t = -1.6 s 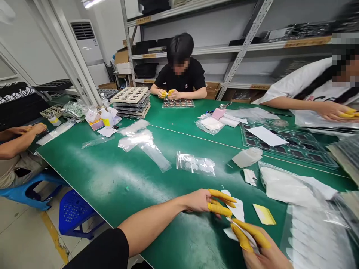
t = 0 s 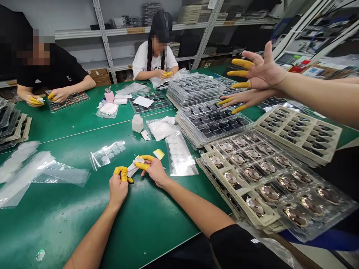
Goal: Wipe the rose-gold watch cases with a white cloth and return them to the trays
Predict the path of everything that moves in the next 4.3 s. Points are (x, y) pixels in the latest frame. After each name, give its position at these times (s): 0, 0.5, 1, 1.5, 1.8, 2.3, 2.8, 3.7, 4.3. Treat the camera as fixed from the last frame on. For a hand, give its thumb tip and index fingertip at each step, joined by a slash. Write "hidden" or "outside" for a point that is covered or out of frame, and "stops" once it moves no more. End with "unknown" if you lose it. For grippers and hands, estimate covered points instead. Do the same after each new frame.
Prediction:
white wiping cloth: (134, 168) (136, 169) (138, 171) (138, 173) (137, 166) (139, 175) (139, 167) (153, 147) (153, 147)
triangular white wiping cloth: (137, 163) (137, 163) (137, 163) (137, 163) (137, 163) (137, 163) (142, 164) (150, 166) (146, 163)
left hand: (127, 170)/(129, 176) (128, 170)/(130, 174) (129, 172)/(131, 174) (130, 172)/(130, 173) (129, 170)/(128, 169) (138, 175)/(136, 170) (125, 166)/(122, 163) (146, 169)/(146, 162) (223, 147)/(208, 148)
right hand: (135, 166)/(136, 160) (136, 163)/(135, 163) (136, 163)/(135, 165) (135, 165)/(134, 165) (138, 162)/(137, 157) (136, 168)/(136, 167) (146, 154)/(145, 151) (157, 168)/(154, 163) (326, 209)/(302, 210)

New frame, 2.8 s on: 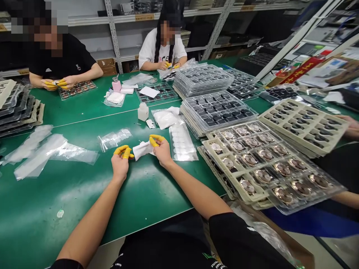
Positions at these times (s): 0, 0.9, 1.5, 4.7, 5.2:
white wiping cloth: (142, 151) (157, 134) stops
triangular white wiping cloth: (146, 146) (153, 149) (149, 148) stops
stack of trays of rose-gold watch cases: (264, 163) (264, 163) (266, 164) (155, 66) (155, 66)
left hand: (131, 148)/(127, 146) (150, 151)/(150, 145) (224, 135)/(209, 136) (102, 44)/(116, 56) (127, 54)/(130, 66)
right hand: (150, 139)/(149, 136) (159, 151)/(157, 147) (313, 191)/(291, 192) unknown

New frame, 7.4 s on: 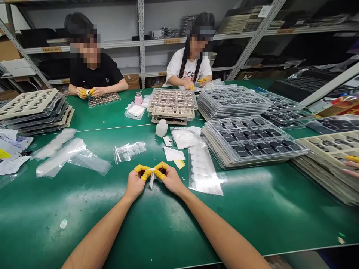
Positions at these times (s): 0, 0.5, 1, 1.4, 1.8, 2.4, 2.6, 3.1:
triangular white wiping cloth: (152, 176) (152, 171) (154, 175) (154, 173) (155, 171) (155, 172) (153, 167) (154, 165)
left hand: (152, 170)/(151, 171) (151, 171)/(149, 169) (146, 166)/(147, 160) (150, 170)/(147, 166) (150, 170)/(147, 165) (155, 171)/(151, 163) (148, 167)/(146, 164) (144, 166)/(144, 162)
right hand: (152, 172)/(154, 172) (155, 169)/(155, 163) (155, 175)/(154, 164) (155, 175)/(153, 164) (156, 170)/(155, 161) (158, 168)/(154, 165) (159, 168)/(157, 163) (166, 163)/(163, 162)

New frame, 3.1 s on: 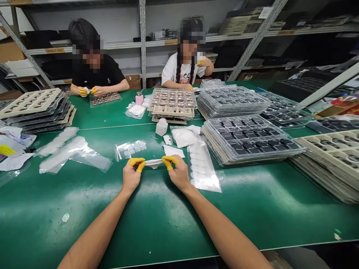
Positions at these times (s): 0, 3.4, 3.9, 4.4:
triangular white wiping cloth: (154, 163) (161, 163) stops

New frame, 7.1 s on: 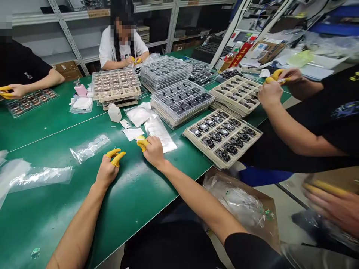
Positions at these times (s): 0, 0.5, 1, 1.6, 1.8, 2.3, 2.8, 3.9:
triangular white wiping cloth: (140, 143) (138, 149) (117, 163) (119, 161) (121, 159) (126, 162) (132, 155) (131, 161)
left hand: (116, 160)/(123, 153) (118, 162)/(120, 156) (116, 158)/(117, 157) (115, 159)/(117, 160) (113, 159)/(114, 160) (121, 157)/(122, 158) (118, 159)/(120, 157) (129, 161)/(125, 155)
right hand: (141, 147)/(138, 145) (144, 151)/(138, 149) (119, 163)/(116, 154) (123, 164)/(122, 162) (126, 157)/(126, 157) (127, 159)/(131, 158) (128, 150)/(132, 153) (129, 163)/(128, 160)

